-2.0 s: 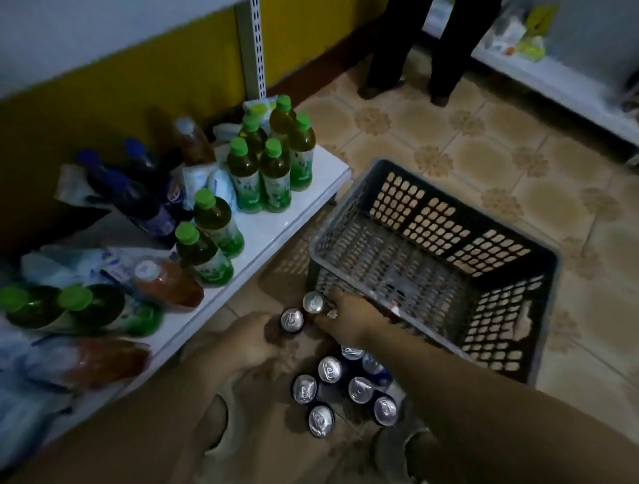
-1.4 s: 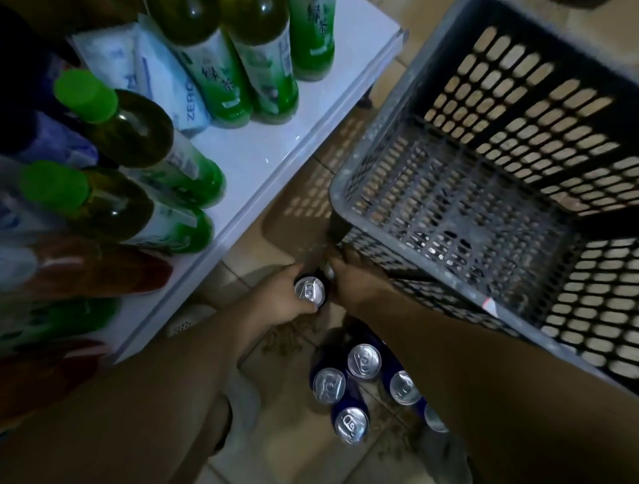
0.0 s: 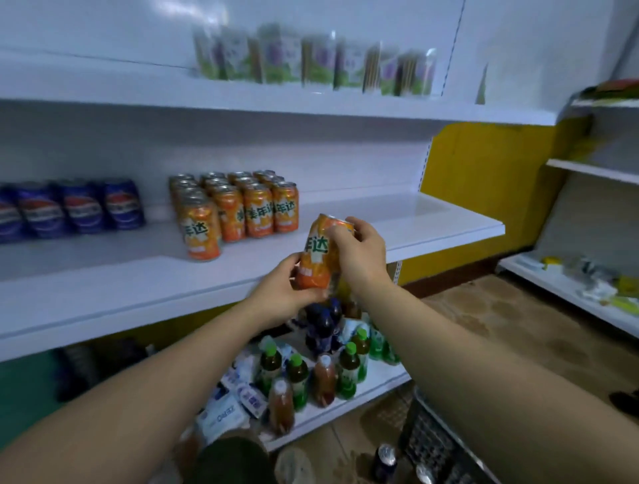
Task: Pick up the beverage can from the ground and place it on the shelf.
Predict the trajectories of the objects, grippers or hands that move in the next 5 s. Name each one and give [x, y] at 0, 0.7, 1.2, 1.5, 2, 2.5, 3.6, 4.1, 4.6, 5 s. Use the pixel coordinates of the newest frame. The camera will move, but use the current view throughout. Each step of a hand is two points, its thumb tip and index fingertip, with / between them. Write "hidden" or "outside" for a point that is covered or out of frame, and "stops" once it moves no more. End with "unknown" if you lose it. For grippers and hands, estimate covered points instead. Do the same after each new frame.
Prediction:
orange soda can: [321, 253] [236, 232] [235, 229] [235, 225] [233, 219] stops
blue Pepsi can: [383, 463] [383, 463] [383, 463] [383, 463] [383, 463] [383, 463] [381, 460] [387, 433] [371, 279] [261, 238]
left hand: [330, 293]/[315, 257] [206, 275]/[189, 258] [206, 276]/[188, 257] [206, 276]/[188, 258] [215, 278]/[199, 260] [361, 376]/[352, 340] [375, 453]/[372, 436] [385, 446]/[382, 431] [382, 317]/[364, 276] [281, 275]/[254, 225]
right hand: [330, 226]/[344, 217] [228, 212]/[242, 195] [234, 215]/[246, 193] [231, 214]/[244, 191] [238, 218]/[254, 198] [389, 308]/[408, 285] [384, 457]/[391, 437] [391, 415]/[400, 405] [393, 253]/[391, 255] [257, 206]/[277, 198]

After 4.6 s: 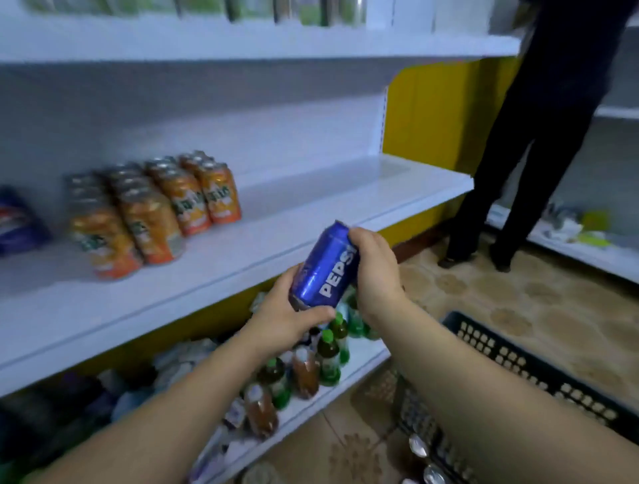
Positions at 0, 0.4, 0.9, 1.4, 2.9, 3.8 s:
blue Pepsi can: [326, 268] [142, 247] [82, 262] outside outside hidden
left hand: [340, 316]/[316, 267] [187, 296]/[143, 231] [43, 324]/[19, 305] outside outside [265, 396]/[253, 356]
right hand: [346, 234]/[345, 236] [135, 204]/[174, 187] [54, 235]/[78, 200] outside outside [268, 287]/[291, 245]

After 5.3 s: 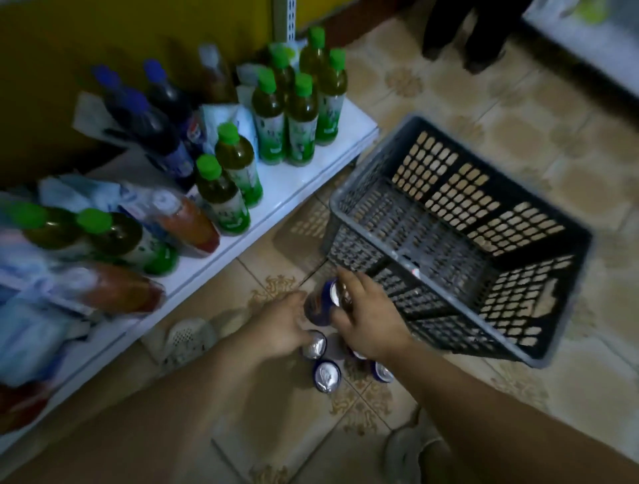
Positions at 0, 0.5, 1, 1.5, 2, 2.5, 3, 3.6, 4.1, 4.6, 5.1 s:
blue Pepsi can: [388, 335] [388, 335] [388, 335] [388, 335] [388, 335] [388, 335] [388, 335] [388, 335] [388, 335] [380, 326] [412, 319]

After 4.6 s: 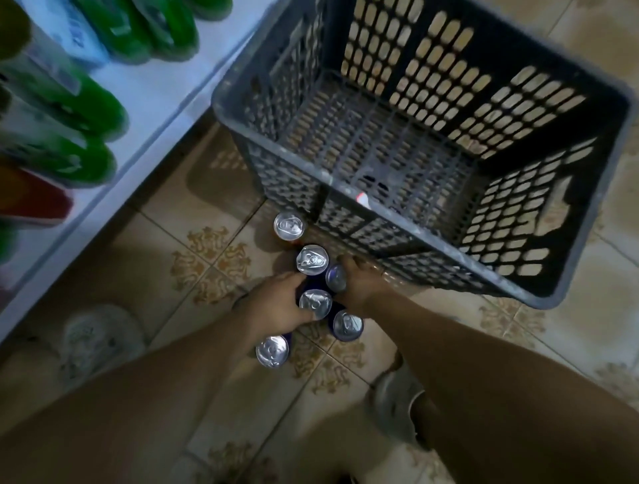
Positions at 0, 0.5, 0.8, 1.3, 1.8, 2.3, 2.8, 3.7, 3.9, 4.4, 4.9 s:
blue Pepsi can: [336, 278] [354, 278] hidden hidden hidden hidden hidden hidden hidden hidden hidden
left hand: [323, 315]/[313, 276] [346, 332]/[343, 271] outside/[209, 250] unknown
right hand: [331, 296]/[341, 255] [347, 280]/[379, 223] unknown

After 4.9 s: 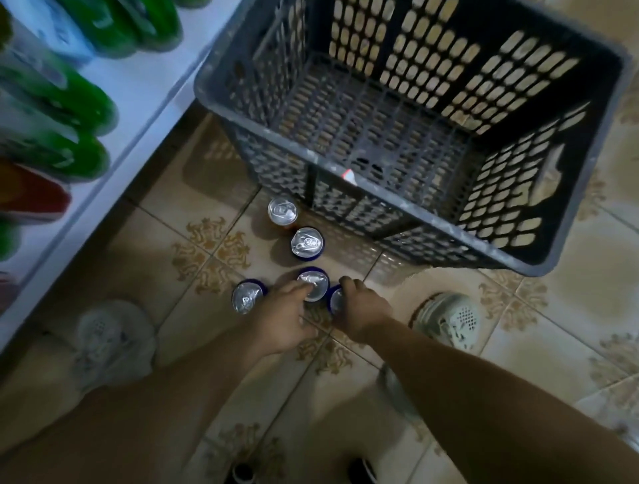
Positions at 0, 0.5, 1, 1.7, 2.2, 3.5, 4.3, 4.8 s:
blue Pepsi can: [337, 300] [333, 287] hidden hidden hidden hidden hidden hidden
left hand: [315, 326]/[312, 280] [335, 386]/[327, 271] unknown
right hand: [329, 316]/[341, 282] [323, 309]/[356, 218] unknown

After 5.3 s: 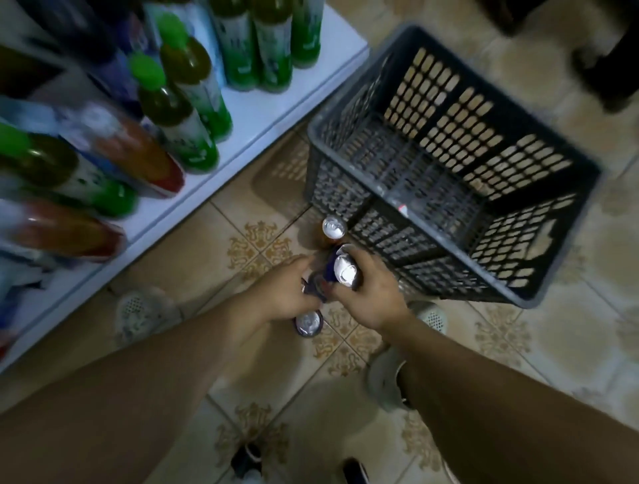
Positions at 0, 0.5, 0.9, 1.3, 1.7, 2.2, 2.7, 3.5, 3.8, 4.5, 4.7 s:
blue Pepsi can: [291, 302] [291, 302] [291, 302] [291, 302] [291, 302] [291, 302] [291, 302] [291, 302] [291, 302] [287, 286] [275, 272]

